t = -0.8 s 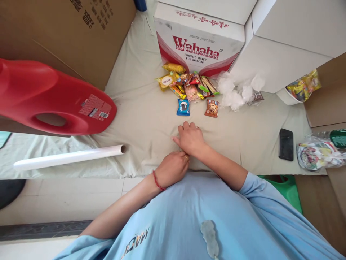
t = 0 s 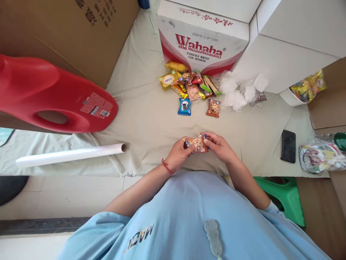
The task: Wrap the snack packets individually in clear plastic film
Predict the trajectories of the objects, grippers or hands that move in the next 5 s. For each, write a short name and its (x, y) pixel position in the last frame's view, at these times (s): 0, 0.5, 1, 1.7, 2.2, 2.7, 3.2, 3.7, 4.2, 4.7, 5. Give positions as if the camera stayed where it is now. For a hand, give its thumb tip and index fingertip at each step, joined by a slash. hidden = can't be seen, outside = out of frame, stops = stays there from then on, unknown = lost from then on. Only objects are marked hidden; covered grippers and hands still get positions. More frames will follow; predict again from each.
film-wrapped brown and blue snack bundle: (196, 144) (253, 116) (259, 104) stops
clear plastic film sheet: hidden hidden (228, 101) (229, 104) (196, 135) (197, 139) (202, 140) (194, 132) (196, 128) (262, 124) (262, 124)
left hand: (200, 144)/(195, 142) (179, 144)/(176, 144) (156, 152)/(158, 151) (161, 152)/(163, 151) (203, 138)/(198, 140) (197, 143)/(194, 145) (186, 142)/(182, 145) (178, 134)/(173, 139) (174, 137)/(171, 141) (212, 146)/(215, 133) (203, 136)/(206, 129)
right hand: (203, 141)/(198, 135) (259, 114)/(256, 113) (271, 91)/(261, 96) (234, 101)/(233, 101) (199, 147)/(199, 142) (204, 144)/(203, 142) (219, 130)/(220, 130) (219, 128)/(219, 128) (210, 141)/(209, 141) (198, 149)/(195, 148) (244, 133)/(253, 125)

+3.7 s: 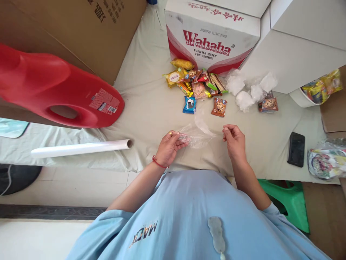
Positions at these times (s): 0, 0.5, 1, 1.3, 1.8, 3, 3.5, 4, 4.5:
clear plastic film sheet: (199, 131) (201, 127) (272, 126) (272, 126) (275, 133) (199, 137) (193, 131) (194, 144) (203, 143)
left hand: (182, 132)/(177, 137) (178, 135)/(174, 139) (216, 146)/(220, 133) (207, 136)/(210, 128) (199, 139)/(201, 138) (201, 132)/(198, 133) (173, 126)/(169, 130) (175, 127)/(176, 120) (185, 152)/(185, 132)
right hand: (224, 128)/(224, 128) (214, 140)/(213, 140) (201, 148)/(198, 147) (250, 134)/(260, 126) (265, 135)/(265, 136) (200, 140)/(199, 133) (216, 129)/(217, 131) (215, 127)/(217, 129) (238, 125)/(237, 124)

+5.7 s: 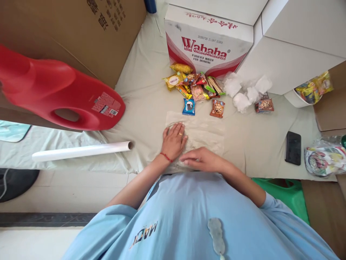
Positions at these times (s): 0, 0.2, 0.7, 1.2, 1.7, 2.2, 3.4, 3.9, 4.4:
blue snack packet: (189, 107) (189, 107) (188, 107) (214, 102) (218, 107) (220, 106) (193, 142) (191, 142) hidden
brown snack packet: (217, 108) (217, 108) (217, 108) (217, 108) (214, 107) (218, 114) (195, 136) (198, 137) (195, 141)
right hand: (183, 162)/(175, 160) (201, 134)/(197, 128) (187, 104)/(193, 105) (214, 101)/(219, 103) (222, 101)/(223, 111) (217, 106)/(223, 104) (196, 142)/(195, 131) (198, 143)/(197, 130) (199, 143)/(193, 134)

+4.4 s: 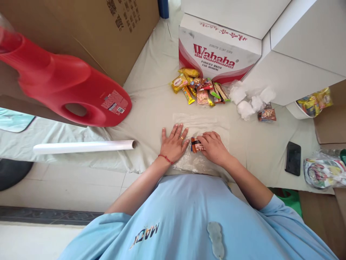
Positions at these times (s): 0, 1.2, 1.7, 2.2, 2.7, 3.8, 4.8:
clear plastic film sheet: (200, 144) (201, 144) (201, 133) (202, 131) (202, 133) (197, 136) (198, 140)
brown snack packet: (198, 144) (201, 140) (201, 140) (198, 139) (202, 139) (196, 138) (195, 140)
left hand: (188, 140)/(189, 129) (175, 157)/(178, 159) (175, 135)/(173, 139) (179, 140)/(185, 136) (197, 144)/(203, 137) (190, 149)/(196, 150) (191, 139)/(185, 137)
right hand: (202, 147)/(196, 137) (220, 160)/(218, 161) (222, 128)/(219, 128) (200, 141)/(195, 137) (206, 122)/(207, 114) (199, 148)/(191, 143) (200, 147)/(190, 146)

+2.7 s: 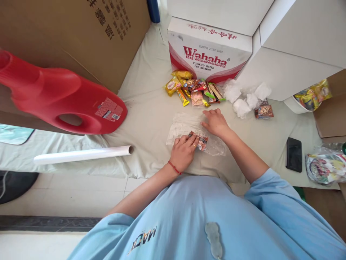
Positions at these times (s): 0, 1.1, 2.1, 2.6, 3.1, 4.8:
clear plastic film sheet: (197, 135) (192, 139) (191, 142) (203, 142) (194, 137) (259, 119)
brown snack packet: (198, 141) (192, 139) (191, 142) (195, 140) (192, 137) hidden
left hand: (193, 145)/(200, 139) (187, 151)/(193, 152) (187, 142)/(180, 139) (196, 150)/(201, 140) (199, 155)/(201, 148) (170, 146)/(171, 146)
right hand: (202, 123)/(203, 115) (196, 150)/(188, 145) (197, 149)/(187, 148) (211, 142)/(212, 135) (198, 133)/(197, 133) (261, 117)/(263, 116)

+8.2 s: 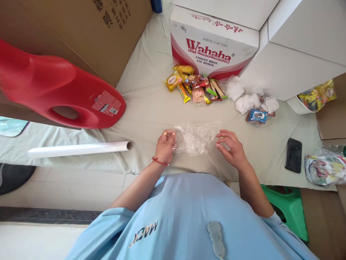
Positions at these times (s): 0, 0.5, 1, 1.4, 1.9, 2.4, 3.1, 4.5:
clear plastic film sheet: (196, 139) (194, 139) (192, 138) (201, 134) (204, 136) (202, 136) (208, 139) (200, 142)
left hand: (179, 132)/(173, 135) (177, 131)/(170, 135) (174, 133)/(169, 136) (171, 137)/(167, 132) (185, 148)/(187, 134) (184, 138)/(181, 130) (196, 130)/(191, 128) (193, 147)/(192, 131)
right hand: (214, 147)/(213, 143) (214, 145)/(213, 141) (214, 136)/(212, 136) (210, 123)/(214, 124) (211, 118)/(214, 120) (199, 148)/(193, 145) (201, 156)/(192, 153) (210, 138)/(205, 129)

